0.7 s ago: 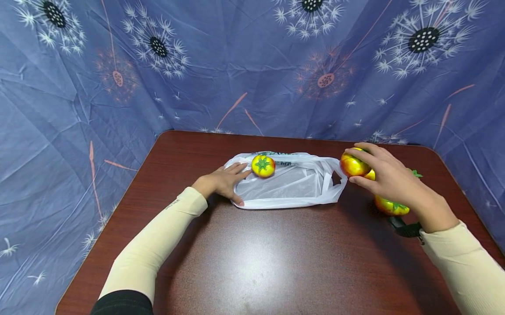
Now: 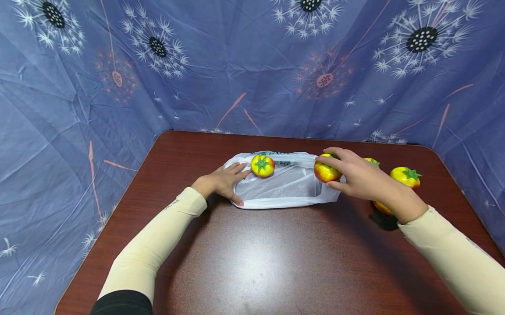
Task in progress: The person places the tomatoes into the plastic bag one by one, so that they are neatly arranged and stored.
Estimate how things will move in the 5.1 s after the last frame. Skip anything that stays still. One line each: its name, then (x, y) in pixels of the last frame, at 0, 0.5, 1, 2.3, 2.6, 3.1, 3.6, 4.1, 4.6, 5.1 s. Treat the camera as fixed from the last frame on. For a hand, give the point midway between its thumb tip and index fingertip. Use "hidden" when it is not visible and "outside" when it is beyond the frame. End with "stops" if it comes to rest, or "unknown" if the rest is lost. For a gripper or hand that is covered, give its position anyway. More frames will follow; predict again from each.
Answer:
yellow-red tomato: (328, 168) (308, 168) (295, 171) (290, 174) stops
right hand: (327, 173) (307, 174) (294, 177) (291, 175) (290, 174) (288, 171) (287, 169) (287, 168) (288, 167) (292, 168)

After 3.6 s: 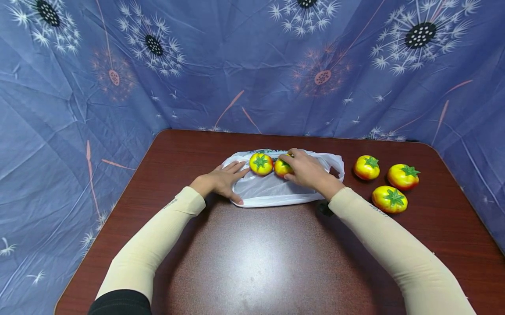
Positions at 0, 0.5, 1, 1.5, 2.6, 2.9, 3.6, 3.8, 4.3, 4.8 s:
right hand: (286, 167) (285, 166) (286, 166) (290, 166) (286, 166) (286, 167) (292, 166) (297, 166) (322, 170) (358, 169)

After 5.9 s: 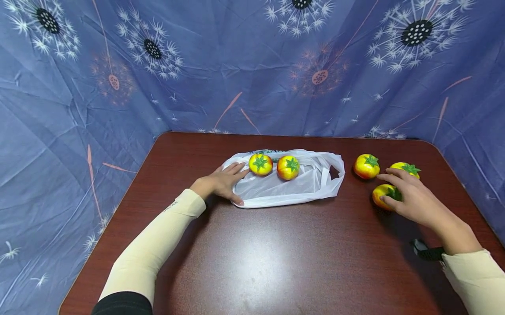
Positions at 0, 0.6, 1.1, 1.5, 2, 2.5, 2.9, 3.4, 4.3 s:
yellow-red tomato: (388, 197) (387, 196) (386, 196) (385, 195) (384, 195) (384, 196) (382, 192) (375, 183) (341, 170)
right hand: (385, 188) (388, 195) (386, 197) (386, 196) (386, 196) (386, 196) (383, 193) (377, 184) (342, 172)

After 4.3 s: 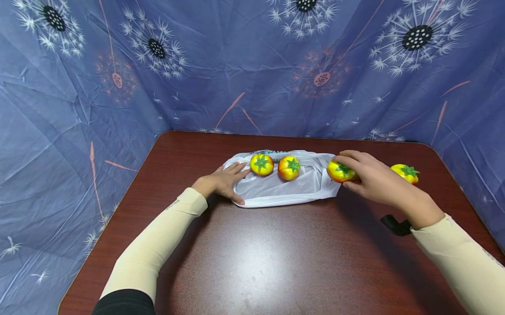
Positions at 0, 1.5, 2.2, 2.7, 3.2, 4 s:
yellow-red tomato: (342, 171) (307, 174) stops
right hand: (343, 173) (309, 175) stops

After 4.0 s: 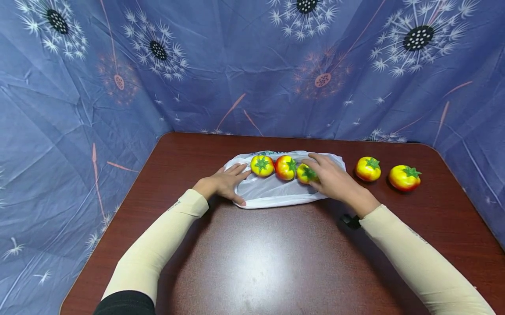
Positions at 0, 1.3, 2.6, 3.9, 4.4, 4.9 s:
yellow-red tomato: (368, 169) (368, 169) (366, 169) (369, 161) (367, 157) (349, 157)
right hand: (310, 172) (360, 152) (368, 167) (370, 160) (369, 157) (350, 158)

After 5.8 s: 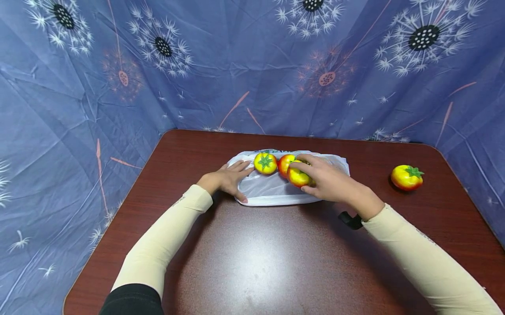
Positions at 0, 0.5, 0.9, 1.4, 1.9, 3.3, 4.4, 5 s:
yellow-red tomato: (300, 174) (281, 184) (274, 185) stops
right hand: (300, 178) (281, 189) (273, 187) (273, 189) (271, 187) (336, 170) (408, 176) (408, 175)

